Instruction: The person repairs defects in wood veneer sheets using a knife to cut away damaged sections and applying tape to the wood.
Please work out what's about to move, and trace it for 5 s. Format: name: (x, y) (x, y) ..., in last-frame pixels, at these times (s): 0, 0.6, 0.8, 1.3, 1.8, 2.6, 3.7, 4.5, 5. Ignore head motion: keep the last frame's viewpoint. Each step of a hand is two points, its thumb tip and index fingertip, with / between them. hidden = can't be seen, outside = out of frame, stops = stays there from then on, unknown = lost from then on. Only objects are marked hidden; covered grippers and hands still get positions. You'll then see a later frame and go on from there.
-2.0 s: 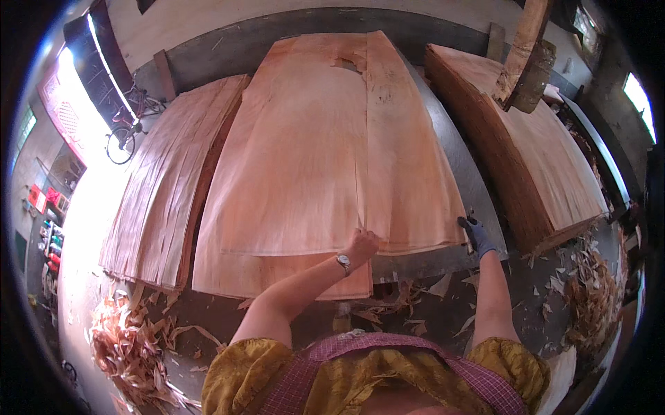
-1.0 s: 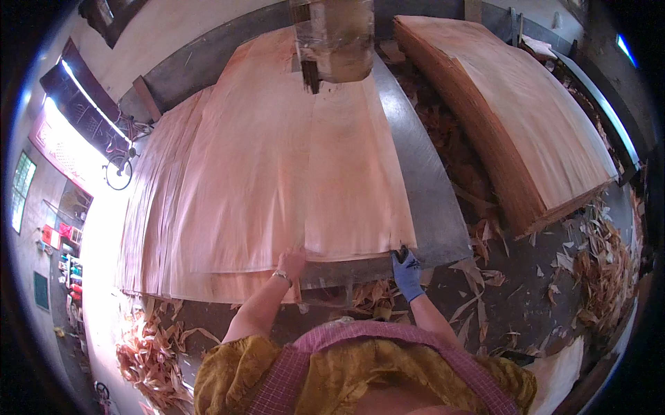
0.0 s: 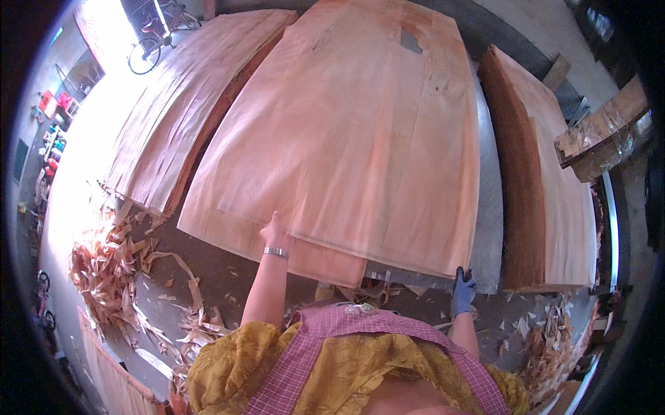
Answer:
large veneer sheet with a hole: (359, 140) (362, 136) (347, 117) (347, 118) (359, 125) (361, 113) (385, 135) (355, 129) (355, 129)
small utility knife: (465, 275) (463, 275) (457, 243) (460, 263) (460, 272) (455, 246) (467, 303) (481, 329) (533, 295)
long thin veneer strip: hidden hidden hidden hidden hidden hidden (473, 282) (514, 218) (553, 224)
left hand: (277, 211)/(279, 221) (268, 207)/(269, 215) (254, 177)/(254, 180) (228, 182)/(233, 182) (242, 202)/(248, 199) (228, 187)/(233, 187) (290, 213)/(290, 221) (406, 238)/(395, 225) (453, 253)/(442, 236)
right hand: (458, 269)/(469, 270) (459, 270)/(461, 275) (451, 238)/(453, 247) (453, 256)/(461, 257) (456, 267)/(458, 271) (450, 244)/(454, 248) (464, 301)/(462, 304) (478, 326)/(476, 331) (533, 291)/(531, 294)

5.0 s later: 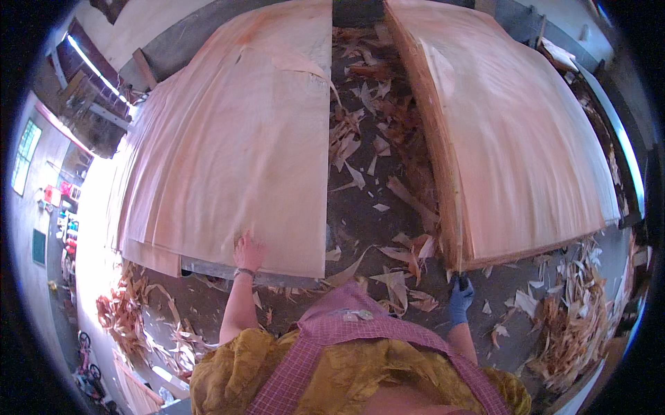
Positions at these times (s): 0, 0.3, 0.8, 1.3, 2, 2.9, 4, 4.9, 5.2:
large veneer sheet with a hole: (244, 150) (244, 150) (244, 150) (244, 150) (244, 150) (321, 109) (274, 84) stops
small utility knife: (462, 281) (507, 224) (476, 125) (339, 52) (297, 42) (321, 26) (301, 19) (320, 64) (321, 46)
long thin veneer strip: (453, 166) (496, 122) (479, 48) hidden hidden hidden hidden hidden hidden
curved veneer patch piece: (296, 62) (296, 62) (296, 62) (296, 62) (296, 62) (296, 62) (290, 43) (298, 68) (319, 46)
left hand: (262, 246)/(245, 231) (285, 211)/(270, 199) (302, 131)/(288, 122) (289, 95)/(274, 91) (280, 85)/(264, 83) unknown
right hand: (458, 276)/(459, 280) (504, 217)/(506, 222) (476, 124)/(478, 122) (341, 53)/(337, 46) (299, 40)/(294, 37) (319, 24)/(314, 23) (298, 16)/(292, 17) (320, 64)/(302, 61) (265, 28)/(266, 35)

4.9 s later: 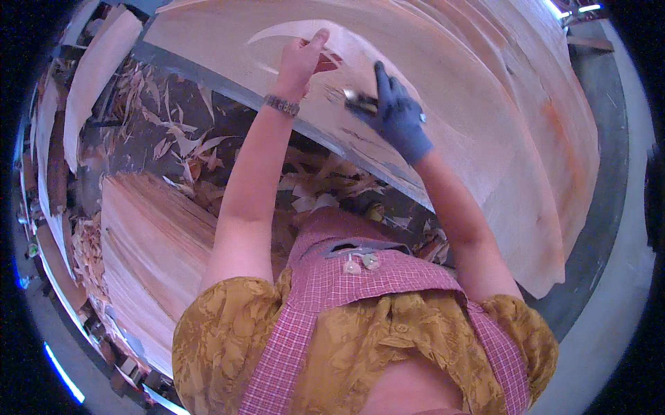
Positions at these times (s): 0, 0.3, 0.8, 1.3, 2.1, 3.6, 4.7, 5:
small utility knife: (359, 101) (426, 139) (501, 195) (479, 210) (465, 219) (391, 131) (323, 80) (315, 81)
curved veneer patch piece: (384, 67) (400, 113) (444, 74) (427, 126) (389, 131) (364, 128) (374, 132) (373, 130)
left hand: (323, 35)/(326, 43) (389, 105)/(431, 133) (349, 66)/(365, 62) (430, 107)/(415, 102) (332, 116)/(330, 127) (326, 128)/(307, 115) (330, 124)/(311, 104) (329, 120)/(312, 102)
right hand: (359, 100)/(379, 68) outside (509, 176)/(505, 178) (480, 196)/(478, 197) (464, 215)/(478, 202) (395, 140)/(393, 129) (327, 81)/(338, 76) (320, 85)/(327, 79)

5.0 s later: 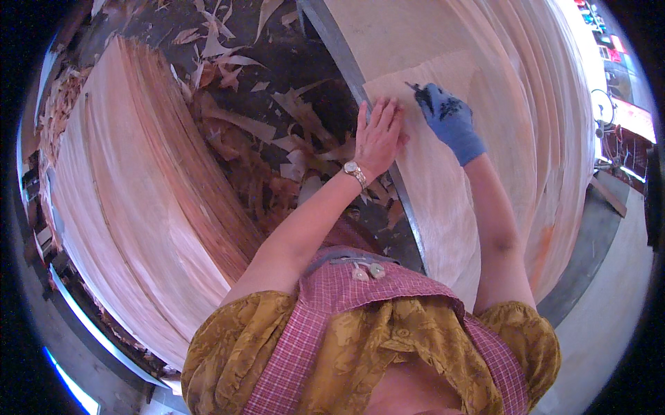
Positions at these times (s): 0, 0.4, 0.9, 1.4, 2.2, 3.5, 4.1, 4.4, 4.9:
small utility knife: (417, 90) (378, 87) (407, 91) (454, 165) (428, 269) hidden (474, 138) hidden hidden
curved veneer patch piece: (431, 171) (429, 169) (430, 169) (419, 178) (409, 185) (420, 171) hidden hidden hidden
left hand: (404, 137)/(402, 109) (397, 125)/(385, 103) (410, 119)/(406, 81) (419, 128)/(429, 101) (429, 210)/(455, 192) (443, 215)/(465, 181) unknown
right hand: (420, 99)/(427, 98) (398, 92)/(393, 81) (413, 100)/(409, 89) (456, 175)/(460, 173) (424, 279)/(431, 274) (398, 336)/(395, 339) (473, 128)/(460, 127) unknown

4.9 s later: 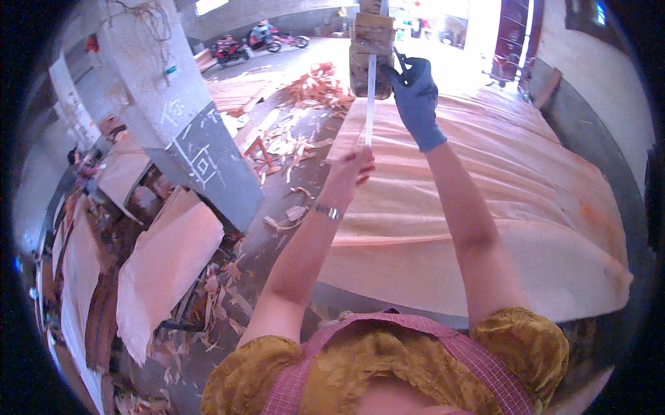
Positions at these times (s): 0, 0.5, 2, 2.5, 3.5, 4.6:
small utility knife: (401, 62) (402, 126) (514, 324) (518, 320) (528, 308) (518, 326)
long white tape strip: (371, 104) (360, 213) (509, 313) (510, 338) (532, 307) (516, 325)
left hand: (368, 151)/(370, 158) (327, 272)/(334, 280) (504, 300)/(498, 298) (499, 323)/(506, 310) (516, 305)/(525, 295) (501, 321)/(501, 303)
right hand: (387, 74)/(403, 63) (379, 136)/(373, 131) (507, 327)/(505, 328) (516, 323)/(518, 320) (527, 314)/(526, 314) (516, 332)/(514, 328)

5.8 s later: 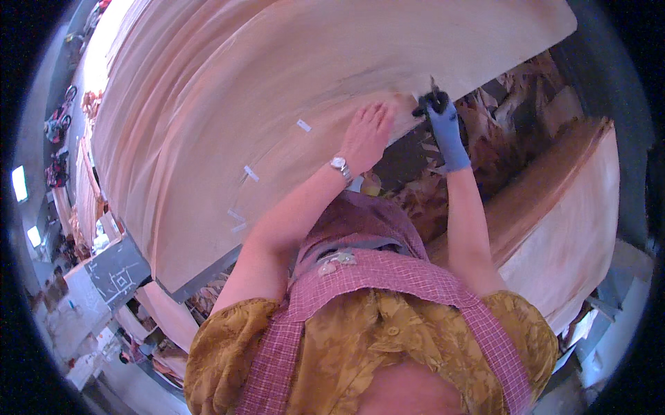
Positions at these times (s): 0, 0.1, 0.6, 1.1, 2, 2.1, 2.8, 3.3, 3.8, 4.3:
large veneer sheet with a hole: (260, 83) (260, 83) (260, 83) (260, 83) (260, 83) (260, 83) (260, 83) (260, 83) (260, 83) (271, 59)
small utility knife: (434, 91) (429, 91) (429, 131) (393, 158) (411, 104) (413, 101) (435, 41) (454, 40) (451, 41) (432, 17)
long white tape strip: (431, 166) (428, 166) (414, 164) (373, 192) (387, 270) (388, 273) (396, 249) (401, 270) (392, 293) (297, 189)
ragged veneer offcut: hidden hidden hidden hidden (377, 144) (378, 145) (387, 134) (379, 174) (359, 249) hidden
left hand: (383, 129)/(393, 104) (398, 123)/(409, 94) (411, 123)/(422, 102) (342, 67)/(325, 55) (375, 145)/(378, 148) (379, 148)/(381, 151) (389, 146)/(379, 134) (391, 166)/(387, 168) (377, 234)/(375, 240) (255, 126)/(227, 126)
right hand: (420, 102)/(424, 100) (419, 95)/(429, 96) (426, 139)/(432, 132) (400, 187)/(392, 158) (422, 108)/(416, 97) (422, 107)/(417, 97) (439, 48)/(435, 35) (457, 45)/(457, 32) (458, 46)/(456, 33) (432, 19)/(428, 3)

